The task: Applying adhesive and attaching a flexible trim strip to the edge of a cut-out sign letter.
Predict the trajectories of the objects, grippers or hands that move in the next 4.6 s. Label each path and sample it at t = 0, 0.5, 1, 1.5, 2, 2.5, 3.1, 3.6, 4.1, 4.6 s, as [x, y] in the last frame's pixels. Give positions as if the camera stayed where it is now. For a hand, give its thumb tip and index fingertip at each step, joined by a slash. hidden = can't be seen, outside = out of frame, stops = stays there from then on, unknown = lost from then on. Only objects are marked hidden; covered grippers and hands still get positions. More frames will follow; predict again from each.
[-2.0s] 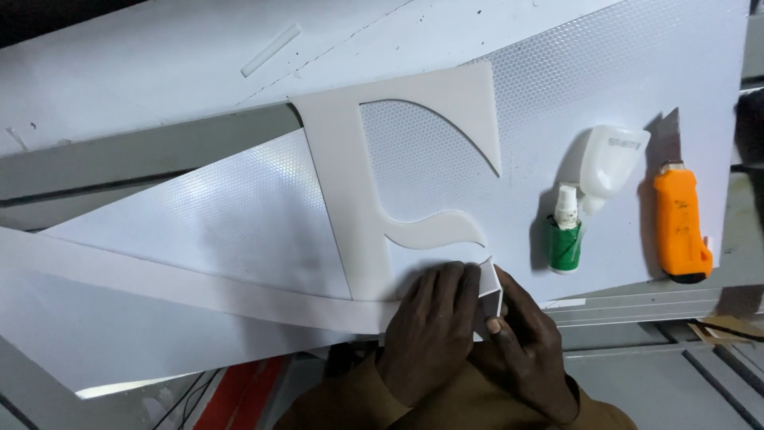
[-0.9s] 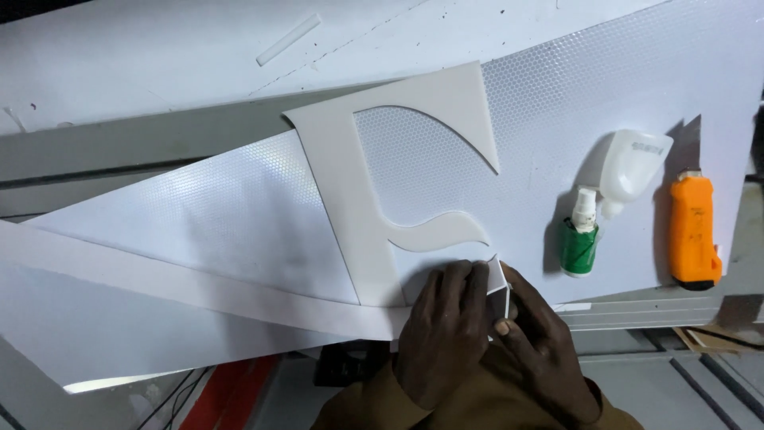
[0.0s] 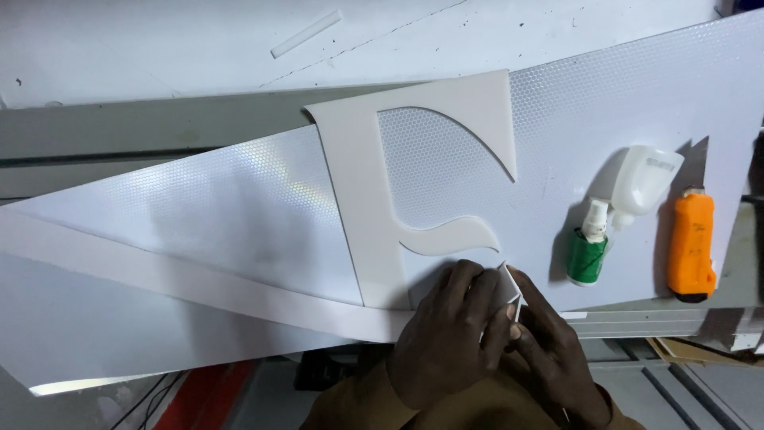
translucent white glue bottle: [643, 182] [643, 182] [643, 182] [646, 186] [689, 263] [536, 393] [497, 347] [489, 340] [498, 361] [655, 335]
long white flexible trim strip: [209, 290] [214, 285] [210, 295] [216, 330] [200, 340] [187, 348] [195, 357] [200, 356] [198, 356] [198, 347]
left hand: [505, 310]/[498, 296] [504, 308]/[502, 284] [501, 313]/[506, 290] [512, 316]/[513, 286] [515, 317]/[512, 289] [504, 315]/[508, 283] [510, 314]/[516, 286] [516, 312]/[509, 279] [515, 309]/[503, 279] [507, 303]/[493, 279]
right hand: [515, 325]/[516, 270] [508, 325]/[510, 274] [509, 323]/[511, 269] [687, 217]/[660, 176] [685, 273]/[724, 248] [522, 408]/[553, 400] [487, 360]/[507, 352] [482, 354]/[493, 346] [487, 379]/[502, 369] [641, 357]/[703, 341]

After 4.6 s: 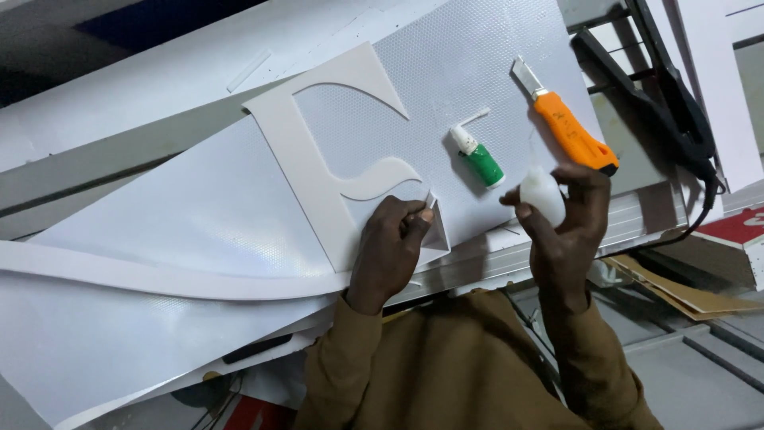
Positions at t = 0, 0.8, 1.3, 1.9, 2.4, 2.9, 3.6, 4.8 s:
translucent white glue bottle: [541, 197] [439, 89] stops
small green spray bottle: [479, 158] [479, 173] [466, 236] [471, 243] [482, 235] [531, 155] stops
long white flexible trim strip: [179, 279] [178, 275] [172, 283] [173, 283] [174, 280] [176, 267] [188, 260] [181, 264]
right hand: [519, 203]/[561, 178] [461, 180]/[461, 154] [445, 233]/[454, 236] [454, 241]/[457, 247] [470, 235]/[462, 229] [517, 169]/[532, 170] [438, 203]/[432, 187] [440, 204]/[426, 198]

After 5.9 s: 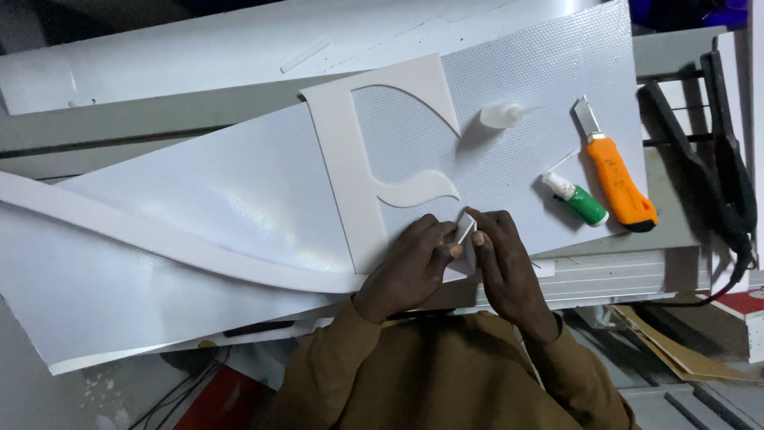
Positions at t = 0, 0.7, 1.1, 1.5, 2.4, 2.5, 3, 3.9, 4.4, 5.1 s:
translucent white glue bottle: [501, 116] [509, 116] [561, 230] [495, 306] [478, 292] [478, 293] [552, 279] [471, 173] stops
small green spray bottle: [577, 199] [577, 199] [577, 199] [577, 199] [577, 199] [577, 199] [577, 199] [566, 188] [510, 280] [507, 276]
long white flexible trim strip: [197, 253] [190, 260] [189, 257] [191, 263] [191, 259] [194, 259] [196, 260] [189, 259] [187, 265] [189, 269]
left hand: [457, 241]/[459, 228] [456, 246]/[455, 235] [454, 242]/[449, 236] [455, 242]/[451, 246] [455, 238]/[455, 243] [455, 239]/[455, 242] [449, 243]/[446, 248] [454, 248]/[451, 251] [459, 250]/[447, 226] [458, 250]/[443, 223]
right hand: [481, 232]/[464, 206] [488, 136]/[512, 96] [542, 243]/[577, 208] [480, 313]/[494, 306] [467, 298]/[464, 293] [464, 299]/[465, 295] [534, 280]/[574, 279] [551, 204]/[573, 182] [512, 297]/[491, 280] [504, 282]/[497, 278]

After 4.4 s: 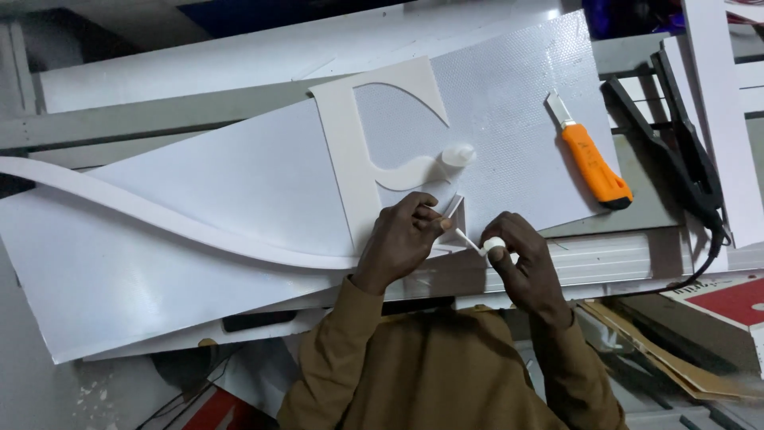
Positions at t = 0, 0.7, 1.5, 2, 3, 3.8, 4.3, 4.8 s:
small green spray bottle: [495, 248] [494, 248] [518, 182] stops
long white flexible trim strip: [201, 233] [203, 233] [209, 227] [210, 223] [208, 227] [209, 216] stops
left hand: [447, 223]/[437, 205] [446, 221]/[432, 200] [446, 222]/[430, 218] [413, 242]/[408, 233] [374, 264]/[392, 247] [360, 247]/[375, 243] [401, 248]/[390, 245] [401, 247]/[386, 247]
right hand: [494, 249]/[477, 247] [487, 241]/[483, 245] [453, 208]/[462, 194] [445, 203]/[442, 203] [431, 250]/[426, 217] [438, 238]/[425, 220] [444, 253]/[414, 208] [427, 251]/[427, 211]

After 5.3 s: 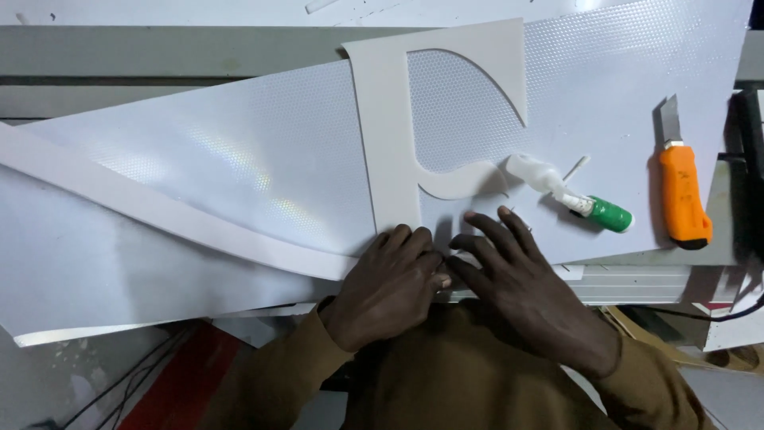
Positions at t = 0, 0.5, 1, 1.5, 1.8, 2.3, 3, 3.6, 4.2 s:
translucent white glue bottle: [532, 173] [532, 173] [593, 276] [527, 304] [526, 297] [505, 304] [531, 315] [570, 205] [557, 171]
small green spray bottle: [600, 211] [600, 211] [600, 211] [600, 211] [600, 211] [600, 211] [600, 211] [600, 211] [582, 227]
long white flexible trim strip: [205, 228] [200, 232] [193, 241] [191, 246] [190, 244] [195, 242] [194, 242] [182, 237] [178, 235]
right hand: [460, 304]/[446, 258] [524, 208]/[549, 149] [563, 298]/[616, 267] [513, 316]/[526, 304] [508, 306]/[520, 295] [489, 310]/[496, 299] [511, 313]/[522, 306] [552, 207]/[573, 178] [566, 237]/[581, 223]

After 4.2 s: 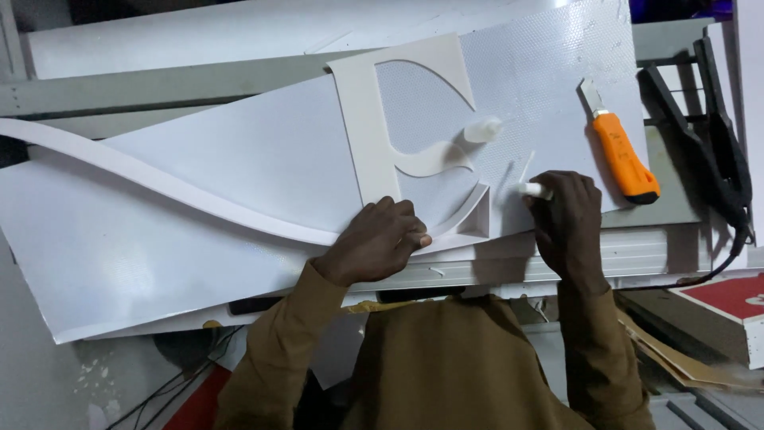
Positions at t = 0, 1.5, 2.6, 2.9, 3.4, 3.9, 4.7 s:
small green spray bottle: [540, 191] [532, 211] [565, 139] stops
long white flexible trim strip: [201, 199] [197, 203] [216, 208] [206, 207] [168, 221] [252, 228] [199, 246]
white cut-out letter E: [372, 156] [372, 156] [388, 144] [391, 142] [390, 143] [391, 139] [411, 133]
left hand: [427, 235]/[420, 241] [429, 232]/[423, 238] [463, 214]/[458, 221] [462, 213]/[455, 212] [447, 209]/[446, 194] [227, 212]/[160, 181] [385, 255]/[416, 225]
right hand: [526, 200]/[534, 183] [545, 199]/[519, 216] [525, 180]/[521, 150] [517, 171]/[515, 150] [440, 231]/[438, 194] [443, 226]/[440, 217] [497, 219]/[525, 185]

